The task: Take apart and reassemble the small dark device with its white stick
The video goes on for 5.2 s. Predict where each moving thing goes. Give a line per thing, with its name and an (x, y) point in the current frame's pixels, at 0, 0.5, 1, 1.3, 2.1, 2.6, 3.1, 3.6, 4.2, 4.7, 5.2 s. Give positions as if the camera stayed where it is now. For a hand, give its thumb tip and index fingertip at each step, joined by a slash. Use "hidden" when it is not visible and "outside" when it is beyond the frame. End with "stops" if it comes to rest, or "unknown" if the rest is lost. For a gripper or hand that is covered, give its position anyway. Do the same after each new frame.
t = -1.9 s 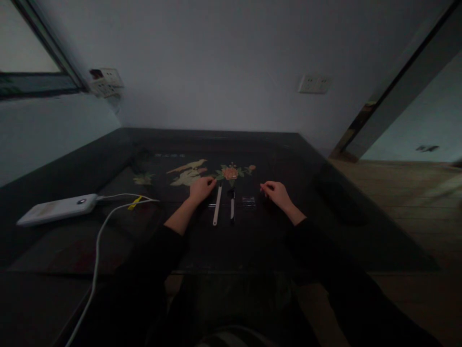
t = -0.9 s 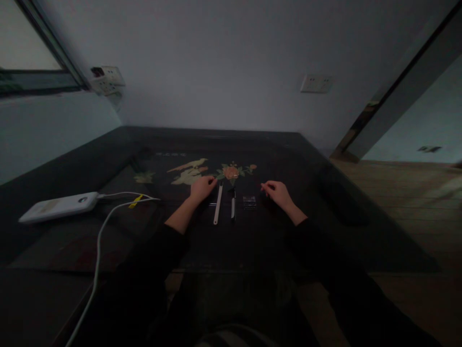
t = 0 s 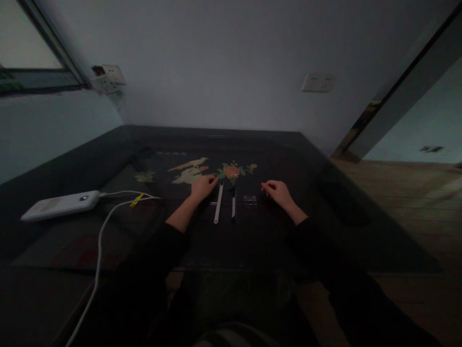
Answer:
left hand: (217, 179)/(215, 185) (217, 179)/(215, 185) (218, 179)/(215, 185) (217, 179)/(216, 186) (217, 179)/(215, 185) (217, 179)/(215, 185) (218, 179)/(216, 185) (218, 179)/(215, 185) (217, 180)/(215, 183) (227, 187)/(224, 187) (233, 198)/(228, 199)

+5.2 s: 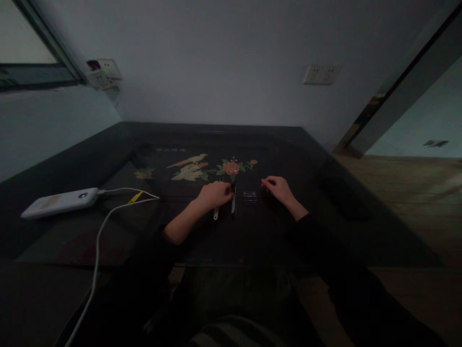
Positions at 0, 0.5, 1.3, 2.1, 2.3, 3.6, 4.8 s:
black and silver razor handle: (233, 202) (235, 203) (239, 191) (235, 181) (237, 181) (238, 183) (241, 182)
small dark razor cartridge: (233, 187) (235, 188) (238, 174) (240, 162) (245, 166) (251, 178) (254, 178)
left hand: (233, 195)/(228, 195) (239, 197)/(230, 199) (241, 186)/(238, 191) (239, 174)/(245, 179) (241, 178)/(242, 180) (241, 187)/(245, 174) (240, 186)/(248, 174)
right hand: (262, 180)/(263, 187) (262, 180)/(263, 187) (261, 180)/(263, 187) (254, 183)/(255, 189) (254, 183)/(254, 190) (257, 176)/(252, 181) (253, 182)/(252, 180)

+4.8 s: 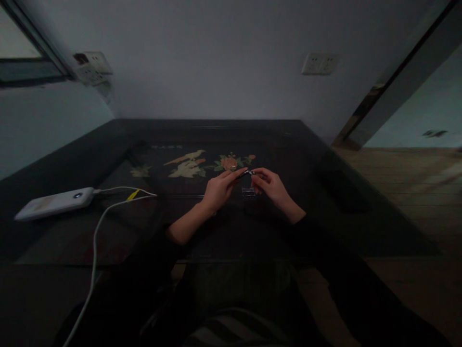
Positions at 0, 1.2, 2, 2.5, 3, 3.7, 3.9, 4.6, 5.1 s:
small dark razor cartridge: (252, 173) (255, 173) (256, 173) (257, 172) (257, 173) (258, 174) (258, 174) (259, 171) (260, 168)
left hand: (238, 181)/(246, 169) (237, 181)/(247, 168) (240, 182)/(246, 169) (239, 179)/(245, 173) (239, 179)/(245, 173) (241, 180)/(245, 175) (241, 180)/(246, 175) (240, 178)/(243, 173) (240, 177)/(240, 179)
right hand: (251, 177)/(251, 175) (252, 179)/(252, 171) (253, 182)/(252, 168) (254, 181)/(251, 168) (255, 181)/(252, 167) (254, 183)/(254, 169) (255, 183)/(255, 169) (256, 180)/(254, 166) (257, 172)/(256, 165)

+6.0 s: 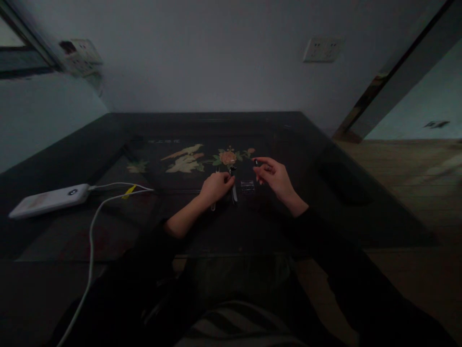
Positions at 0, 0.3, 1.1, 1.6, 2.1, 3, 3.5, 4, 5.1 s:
small dark razor cartridge: (257, 163) (256, 164) (255, 165) (245, 176) (244, 178) (244, 174) (243, 176) (245, 175) (247, 174)
left hand: (235, 178)/(229, 187) (235, 180)/(230, 189) (238, 178)/(236, 181) (244, 182)/(247, 175) (244, 182)/(246, 178) (243, 178)/(244, 170) (243, 178)/(243, 173) (245, 178)/(244, 173) (239, 169)/(240, 167)
right hand: (253, 168)/(252, 161) (252, 169)/(251, 161) (250, 172)/(250, 163) (243, 183)/(242, 176) (243, 184)/(242, 178) (249, 172)/(252, 175) (248, 173)/(250, 176) (250, 173)/(241, 181) (251, 177)/(242, 175)

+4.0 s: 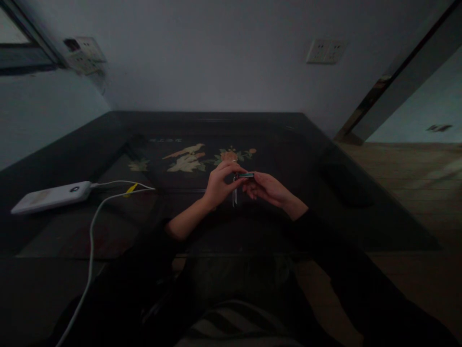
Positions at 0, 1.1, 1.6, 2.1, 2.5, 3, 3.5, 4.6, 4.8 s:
small dark razor cartridge: (246, 175) (248, 175) (252, 171) (259, 163) (263, 160) stops
white stick brush: (214, 206) (214, 206) (217, 190) (225, 152) (242, 168) (244, 167) stops
left hand: (247, 179)/(246, 174) (241, 169)/(242, 167) (222, 189)/(211, 191) (220, 163)/(221, 168) (243, 178)/(239, 186) (241, 177)/(240, 187) (243, 179)/(243, 188) stops
right hand: (252, 174)/(243, 181) (252, 177)/(243, 176) (253, 172)/(247, 171) (263, 164)/(255, 165) (267, 163)/(259, 161) stops

